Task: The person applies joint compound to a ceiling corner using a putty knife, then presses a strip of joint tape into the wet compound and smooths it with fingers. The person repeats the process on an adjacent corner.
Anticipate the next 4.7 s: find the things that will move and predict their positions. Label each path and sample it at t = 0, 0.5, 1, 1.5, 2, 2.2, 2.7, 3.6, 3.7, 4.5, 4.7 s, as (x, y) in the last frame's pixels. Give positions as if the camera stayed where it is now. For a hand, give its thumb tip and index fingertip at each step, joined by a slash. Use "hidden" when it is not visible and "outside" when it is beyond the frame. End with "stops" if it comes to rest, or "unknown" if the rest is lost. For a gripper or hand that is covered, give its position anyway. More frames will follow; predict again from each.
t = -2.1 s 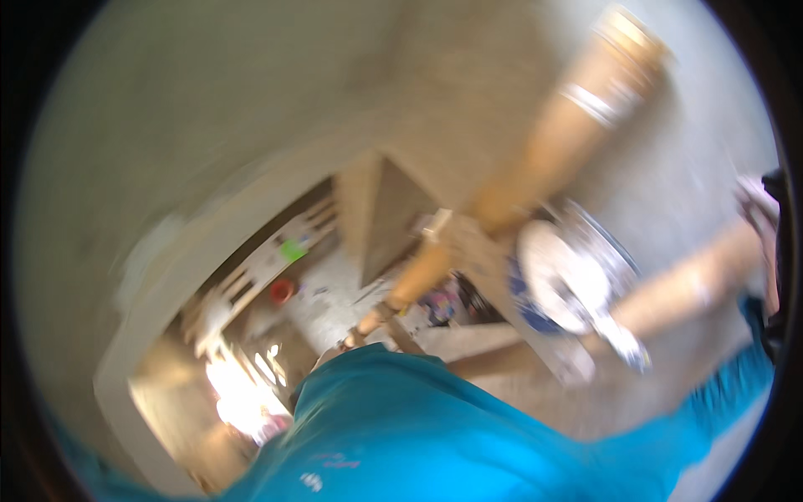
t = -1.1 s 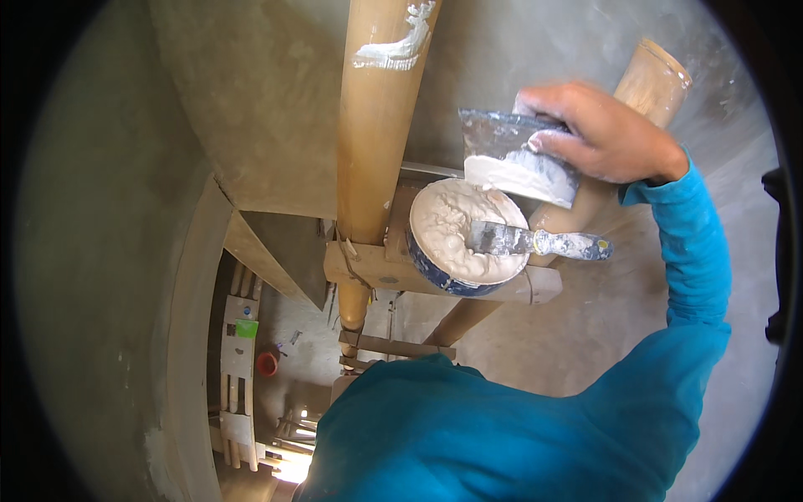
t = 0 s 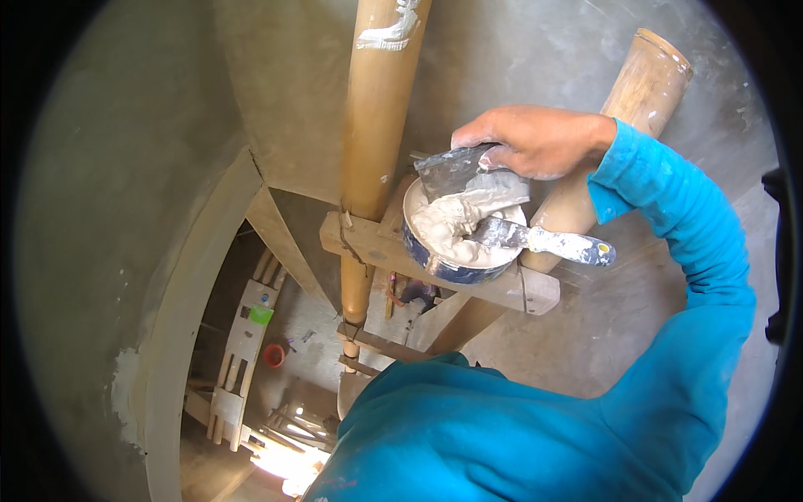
wide rectangular metal scraper: (472, 179) (491, 180) (493, 160) (535, 157) (505, 181) (500, 175) (337, 187) (305, 269) (308, 272) (340, 281) (335, 281)
putty knife with blue and yellow handle: (534, 238) (534, 238) (534, 238) (534, 238) (534, 238) (534, 238) (526, 235) (472, 163) (444, 160) (537, 193) (550, 219)
left hand: (269, 421)/(272, 422) (263, 414)/(267, 415) (249, 407)/(254, 407) (92, 424)/(89, 411) (464, 320)/(442, 215) (433, 258)/(422, 197) (260, 240)/(285, 201) (264, 239)/(280, 215) (269, 241)/(282, 219) (305, 246)/(324, 233) (301, 241)/(321, 229)
right hand: (489, 167)/(462, 165) (499, 160)/(474, 160) (514, 141)/(488, 132) (566, 159)/(546, 129) (524, 225)/(513, 171) (504, 234)/(499, 186) (554, 254)/(551, 228) (513, 183)/(506, 161) (472, 194)/(479, 168) (600, 206)/(572, 186) (605, 227)/(582, 209)

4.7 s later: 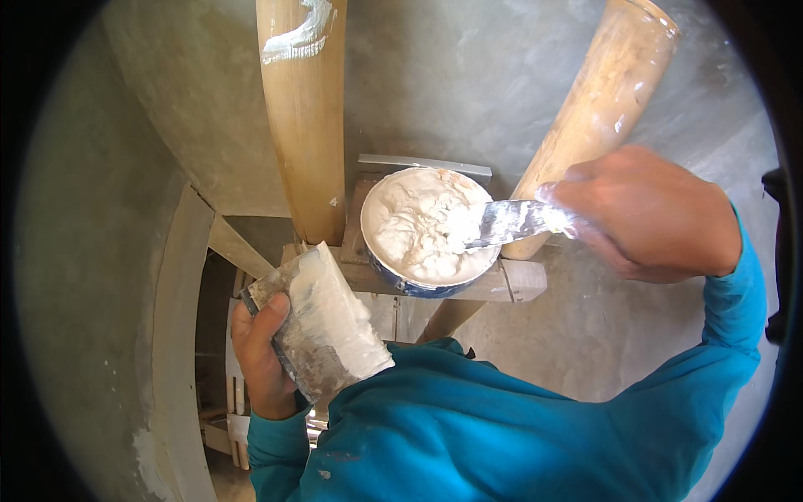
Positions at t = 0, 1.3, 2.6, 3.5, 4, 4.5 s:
wide rectangular metal scraper: (319, 324) (349, 329) (333, 319) (375, 261) (372, 276) (363, 304)
putty knife with blue and yellow handle: (537, 217) (441, 170) (427, 274) (510, 210) (480, 270) (458, 290)
left hand: (271, 294)/(289, 269) (288, 306)/(325, 271) (272, 299)/(298, 273) (326, 226)/(357, 199) (324, 268)/(329, 228) (306, 268)/(333, 247)
right hand: (599, 221)/(570, 202) (471, 178)/(432, 167) (443, 276)/(439, 272) (511, 243)/(510, 215) (496, 273)/(484, 256) (477, 289)/(477, 308)

